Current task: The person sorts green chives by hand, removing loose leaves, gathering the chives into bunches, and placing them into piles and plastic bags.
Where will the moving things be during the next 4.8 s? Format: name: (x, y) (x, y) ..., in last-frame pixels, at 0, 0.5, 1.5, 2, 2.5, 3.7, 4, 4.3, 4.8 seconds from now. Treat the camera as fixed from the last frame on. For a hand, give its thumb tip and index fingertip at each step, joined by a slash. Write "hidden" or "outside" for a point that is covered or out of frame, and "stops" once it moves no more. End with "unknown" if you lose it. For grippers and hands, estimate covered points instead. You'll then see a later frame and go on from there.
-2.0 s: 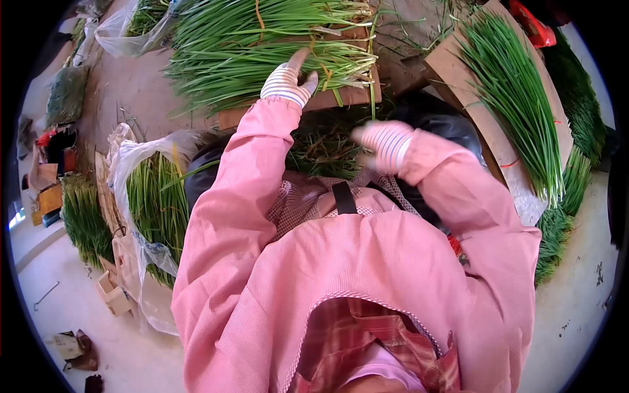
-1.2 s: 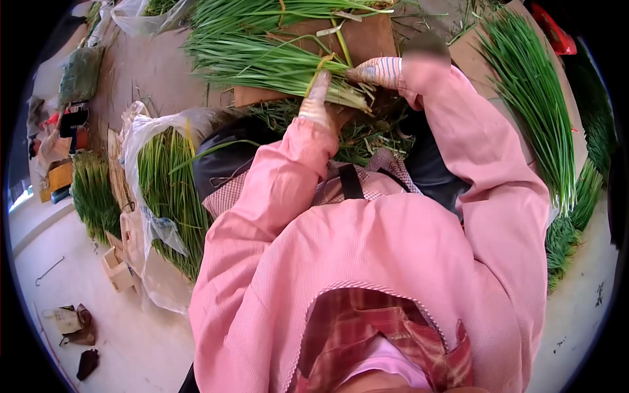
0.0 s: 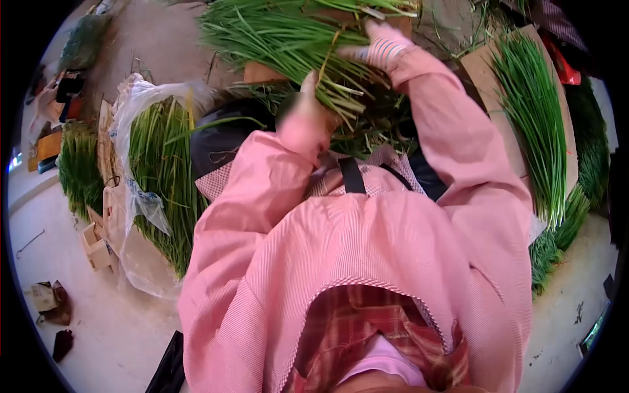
chive bunch with yellow tie: (290, 49) (261, 85) hidden hidden hidden hidden hidden hidden hidden
large chive bundle with orange tie: (329, 4) (329, 4) outside (314, 6) (319, 23) stops
small handful of chives: hidden hidden hidden hidden hidden (305, 40) (300, 52) (292, 50) (250, 25)
left hand: (310, 74)/(337, 72) (343, 132)/(347, 124) (361, 15)/outside (315, 89)/(309, 60) (263, 33)/(255, 8) (340, 63)/(342, 49) (323, 80)/(335, 86) (324, 65)/(324, 61) (283, 34)/(268, 32)
right hand: (345, 58)/(366, 25) (344, 121)/(334, 95) outside (386, 59)/(368, 16) (425, 35)/(422, 24) (370, 81)/(365, 70) (348, 72)/(349, 66) (355, 66)/(354, 61) (398, 143)/(394, 124)

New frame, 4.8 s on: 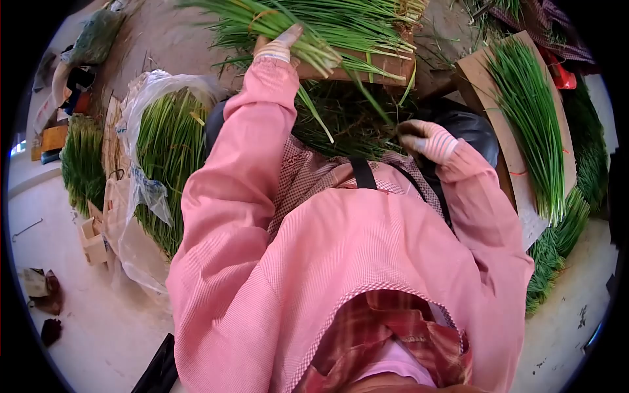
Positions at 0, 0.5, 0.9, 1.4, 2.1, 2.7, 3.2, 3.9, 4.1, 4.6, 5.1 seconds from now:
small handful of chives: (270, 24) (305, 40) (304, 54) (306, 59) (275, 43) (308, 56) (295, 65) (307, 50) (308, 54) (338, 75) (286, 85)
left hand: (299, 33)/(285, 31) (339, 77)/(329, 63) (317, 77)/(323, 75) (333, 87)/(335, 82) (292, 46)/(278, 48) (327, 77)/(339, 75) (323, 75)/(326, 76) (336, 71)/(327, 55) (339, 71)/(327, 53) (230, 31)/(230, 28) (308, 78)/(319, 71)
right hand: (403, 136)/(399, 119) (354, 71)/(355, 68) (399, 40)/(407, 31) (331, 76)/(336, 74) (388, 125)/(390, 111) (350, 104)/(344, 113) (353, 79)/(350, 79) (356, 96)/(354, 97) (361, 97)/(353, 100) (398, 132)/(394, 141) (346, 153)/(341, 144)

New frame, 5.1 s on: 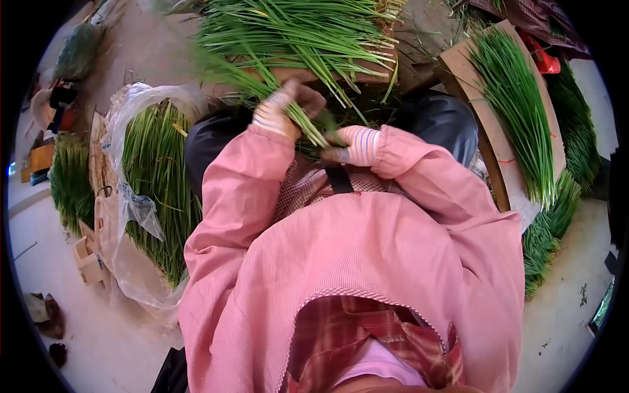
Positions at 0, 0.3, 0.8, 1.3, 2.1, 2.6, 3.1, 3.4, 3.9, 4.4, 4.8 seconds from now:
small handful of chives: (265, 90) (231, 80) (265, 67) (246, 51) (233, 80) (292, 70) (305, 69) (274, 75) (271, 75) (292, 71) (287, 69)
left hand: (287, 82)/(298, 74) (267, 74)/(268, 66) (302, 69)/(303, 63) (286, 47)/(286, 42) (278, 87)/(278, 90) (323, 85)/(313, 92) (324, 85)/(315, 89) (302, 95)/(295, 99) (297, 82)/(302, 93) (317, 91)/(311, 100) (314, 88)/(309, 91)
right hand: (330, 156)/(325, 146) (342, 110)/(358, 94) (348, 113)/(356, 102) (376, 60)/(375, 57) (351, 93)/(347, 94) (330, 95)/(331, 99) (332, 97)/(328, 97) (347, 112)/(354, 108) (334, 100)/(330, 112) (319, 99)/(319, 102) (322, 98)/(324, 100)

